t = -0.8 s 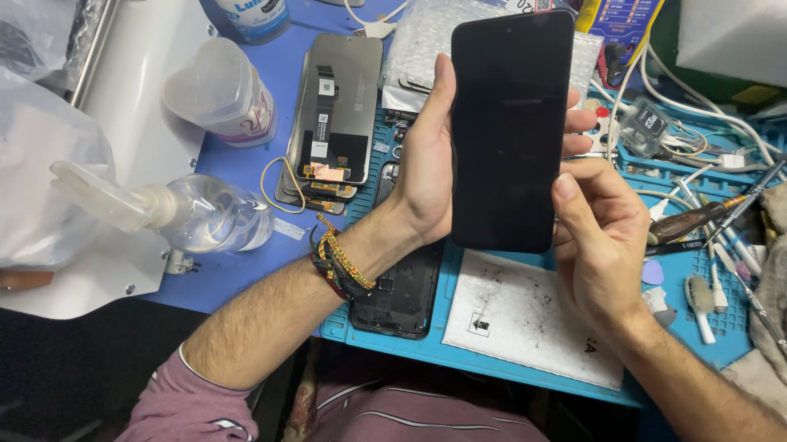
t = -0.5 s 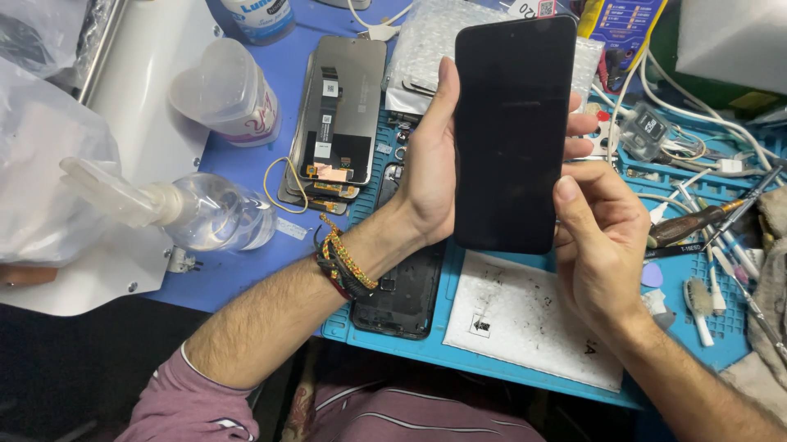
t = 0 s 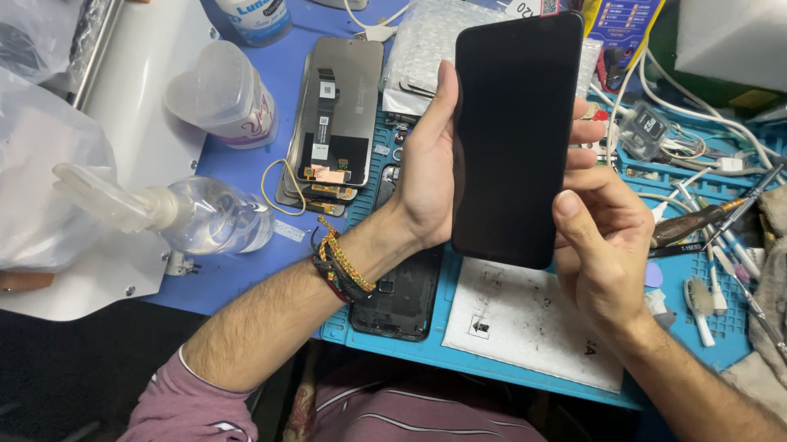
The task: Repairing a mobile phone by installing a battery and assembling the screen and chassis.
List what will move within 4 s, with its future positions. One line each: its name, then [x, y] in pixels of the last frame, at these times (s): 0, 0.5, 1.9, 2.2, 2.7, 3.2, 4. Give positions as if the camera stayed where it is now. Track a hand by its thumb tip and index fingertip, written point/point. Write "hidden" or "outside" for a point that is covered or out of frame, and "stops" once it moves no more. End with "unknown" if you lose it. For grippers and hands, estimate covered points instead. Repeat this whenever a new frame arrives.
black smartphone with new screen: [514, 139] [508, 143] [505, 133] [500, 129] [504, 143] stops
left hand: [443, 59]/[582, 107] [448, 65]/[570, 113] [440, 56]/[578, 92] [433, 52]/[571, 86] [434, 52]/[577, 101] [440, 51]/[579, 99] [445, 55]/[582, 106]
right hand: [562, 196]/[559, 194] [561, 184]/[550, 183] [570, 176]/[561, 192] [680, 121]/[628, 134] [637, 21]/outside [627, 6]/outside [616, 9]/outside

